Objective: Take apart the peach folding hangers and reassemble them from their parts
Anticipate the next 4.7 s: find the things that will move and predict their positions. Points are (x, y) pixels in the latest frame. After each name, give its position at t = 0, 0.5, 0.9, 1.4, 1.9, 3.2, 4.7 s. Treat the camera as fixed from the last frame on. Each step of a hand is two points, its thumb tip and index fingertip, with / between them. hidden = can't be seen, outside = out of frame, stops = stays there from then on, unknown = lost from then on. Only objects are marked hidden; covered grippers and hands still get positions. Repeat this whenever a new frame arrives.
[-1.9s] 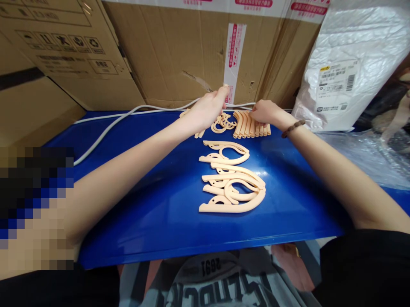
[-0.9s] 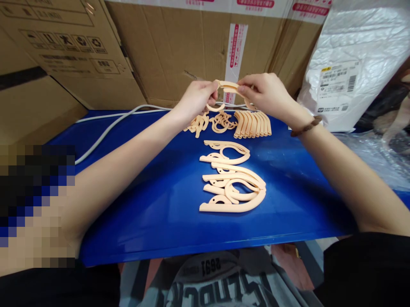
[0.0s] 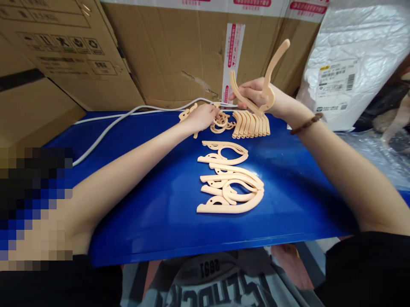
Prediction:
peach folding hanger: (261, 96) (246, 87) (224, 88) (249, 83) (261, 124) hidden hidden
peach folding hanger: (225, 153) (225, 153) (225, 153) (225, 153) (225, 153) (233, 129) (211, 105)
peach hanger end clip: hidden hidden (213, 98) (179, 104) (175, 116) hidden hidden
left hand: (218, 109)/(216, 118) (228, 90)/(228, 109) (217, 89)/(220, 95) (181, 92)/(184, 99) (182, 118)/(175, 118) (217, 106)/(219, 106) (216, 106)/(222, 111)
right hand: (237, 93)/(234, 104) (259, 63)/(255, 59) (237, 90)/(233, 94) (254, 87)/(249, 95) (261, 123)/(259, 123) (231, 103)/(230, 105) (242, 98)/(252, 94)

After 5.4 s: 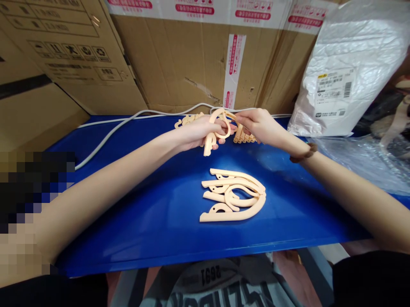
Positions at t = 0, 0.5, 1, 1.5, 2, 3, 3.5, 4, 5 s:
peach folding hanger: (220, 125) (220, 135) (216, 134) (216, 133) (216, 135) (227, 118) (232, 119) (224, 123) (269, 128)
peach hanger arm piece: hidden (264, 110) (265, 121) (265, 128) (265, 129) (267, 130) (267, 130) hidden hidden
left hand: (226, 134)/(233, 129) (225, 142)/(234, 140) (224, 140)/(234, 136) (224, 140)/(233, 135) (224, 141)/(233, 136) (235, 121)/(241, 112) (241, 123)/(245, 116) unknown
right hand: (237, 118)/(236, 128) (260, 106)/(252, 114) (264, 113)/(264, 120) (258, 120)/(262, 119) (260, 125)/(262, 119) (258, 120)/(259, 118) (264, 120)/(257, 117) (231, 107)/(234, 124) (247, 99)/(242, 113)

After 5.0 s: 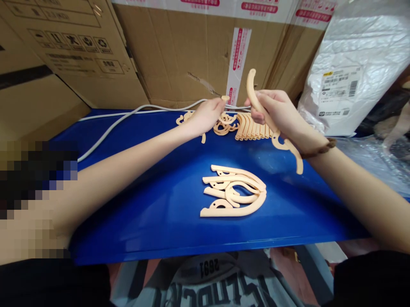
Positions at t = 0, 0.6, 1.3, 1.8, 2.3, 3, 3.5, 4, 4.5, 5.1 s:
peach folding hanger: (272, 126) (253, 102) (236, 102) (272, 107) (281, 102) (272, 118) (268, 126) (270, 126) hidden hidden
peach folding hanger: (234, 199) (234, 199) (234, 199) (234, 199) (234, 199) (234, 199) (234, 199) (236, 194) (253, 171) (261, 147)
peach hanger end clip: hidden hidden hidden (185, 98) (181, 116) hidden hidden hidden hidden hidden
left hand: (225, 102)/(223, 116) (240, 100)/(239, 119) (231, 83)/(228, 100) (194, 84)/(190, 97) (188, 115)/(182, 116) (197, 115)/(188, 114) (224, 185)/(223, 165) (218, 177)/(221, 169) (231, 141)/(228, 146) (223, 118)/(217, 124)
right hand: (250, 95)/(245, 109) (279, 82)/(286, 79) (236, 99)/(233, 116) (273, 103)/(266, 112) (281, 105)/(281, 104) unknown

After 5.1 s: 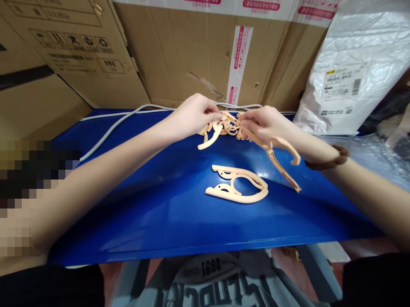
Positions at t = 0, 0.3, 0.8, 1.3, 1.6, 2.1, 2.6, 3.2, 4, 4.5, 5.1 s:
peach folding hanger: (263, 147) (271, 145) (278, 141) (249, 107) (236, 112) (231, 124) (222, 132) (238, 133) (282, 142) (266, 111) (241, 124)
peach hanger end clip: (212, 135) (215, 134) (191, 115) hidden hidden hidden hidden hidden hidden hidden hidden
left hand: (224, 118)/(218, 124) (224, 115)/(215, 122) (201, 108)/(190, 107) (234, 109)/(239, 114) (231, 118)/(234, 113) (236, 145)/(246, 129) (238, 111)/(236, 126) (237, 111)/(233, 125) (227, 108)/(228, 119) (253, 115)/(253, 128) (235, 130)/(237, 134)
right hand: (241, 125)/(242, 136) (239, 128)/(243, 136) (247, 112)/(250, 117) (272, 104)/(280, 98) (261, 115)/(261, 115) (257, 121)/(253, 129) (273, 114)/(273, 119) (240, 120)/(245, 137) (267, 112)/(260, 118) (291, 97)/(284, 91) (253, 128)/(252, 130)

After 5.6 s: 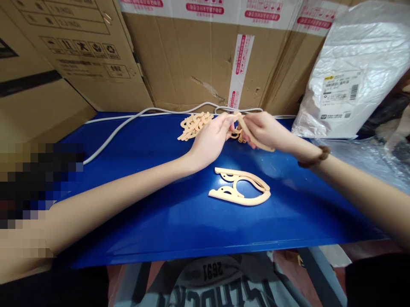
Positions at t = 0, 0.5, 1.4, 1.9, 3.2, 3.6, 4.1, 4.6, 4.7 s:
peach folding hanger: (249, 130) (257, 112) (246, 121) (246, 123) hidden hidden hidden hidden hidden
peach folding hanger: (241, 188) (241, 188) (241, 188) (242, 184) (271, 156) (248, 130) (255, 131) (227, 142) (226, 148)
left hand: (229, 118)/(232, 131) (203, 113)/(195, 116) (234, 206)/(240, 170) (230, 173)/(227, 171) (202, 108)/(196, 115) (229, 111)/(228, 135) (248, 147)/(245, 142) (242, 152)/(240, 144) (242, 154)/(240, 145)
right hand: (244, 123)/(242, 133) (253, 109)/(249, 111) (252, 125)/(246, 126) (245, 132)/(240, 132) (238, 120)/(235, 132) (275, 102)/(276, 101) (265, 114)/(271, 108) (262, 110)/(271, 88) (247, 126)/(247, 111)

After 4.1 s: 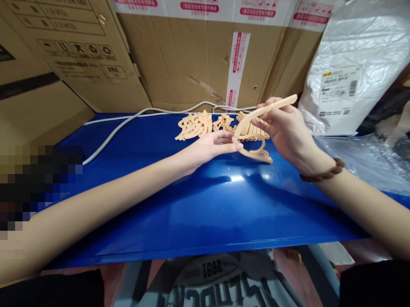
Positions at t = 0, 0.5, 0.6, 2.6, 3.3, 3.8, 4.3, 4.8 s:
peach folding hanger: (251, 130) (223, 141) (223, 147) (234, 104) (260, 128) (302, 131) (239, 112) (252, 117)
left hand: (245, 146)/(242, 140) (239, 150)/(237, 142) (239, 153)/(238, 143) (230, 96)/(221, 108) (234, 102)/(227, 117) (226, 117)/(223, 116) (230, 118)/(236, 121) (218, 114)/(221, 124)
right hand: (262, 112)/(268, 105) (258, 107)/(267, 85) (244, 125)/(243, 109) (246, 111)/(243, 116) (248, 110)/(250, 127) (261, 101)/(255, 107) (262, 109)/(263, 106) (248, 110)/(247, 122)

